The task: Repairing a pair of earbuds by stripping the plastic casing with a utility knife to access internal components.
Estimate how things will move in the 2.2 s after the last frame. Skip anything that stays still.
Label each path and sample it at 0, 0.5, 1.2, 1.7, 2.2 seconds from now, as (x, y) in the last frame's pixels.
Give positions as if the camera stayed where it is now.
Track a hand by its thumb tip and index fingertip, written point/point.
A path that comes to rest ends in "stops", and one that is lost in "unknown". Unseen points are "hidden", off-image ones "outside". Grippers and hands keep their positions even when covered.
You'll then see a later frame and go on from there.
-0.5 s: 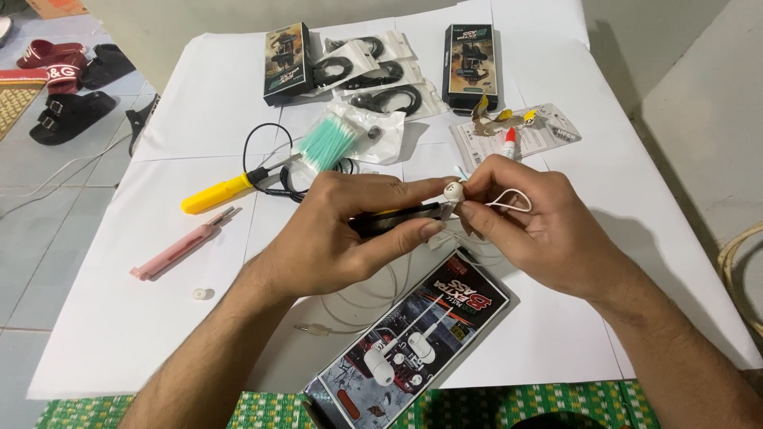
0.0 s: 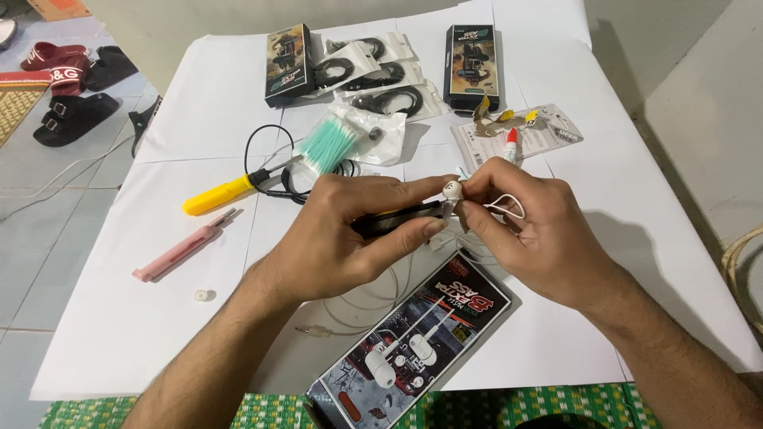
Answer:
white wired earbuds: (453, 193) (453, 188) (449, 195) (454, 213) (466, 235)
black utility knife: (399, 218) (402, 216) (399, 218) (394, 231) (395, 246)
left hand: (436, 228)/(449, 179) (439, 227)/(446, 177) (437, 230)/(454, 182) (432, 252)/(457, 201) (431, 274)/(469, 227)
right hand: (461, 209)/(466, 204) (467, 201)/(471, 193) (456, 212)/(460, 212) (462, 227)/(463, 233) (479, 251)/(475, 250)

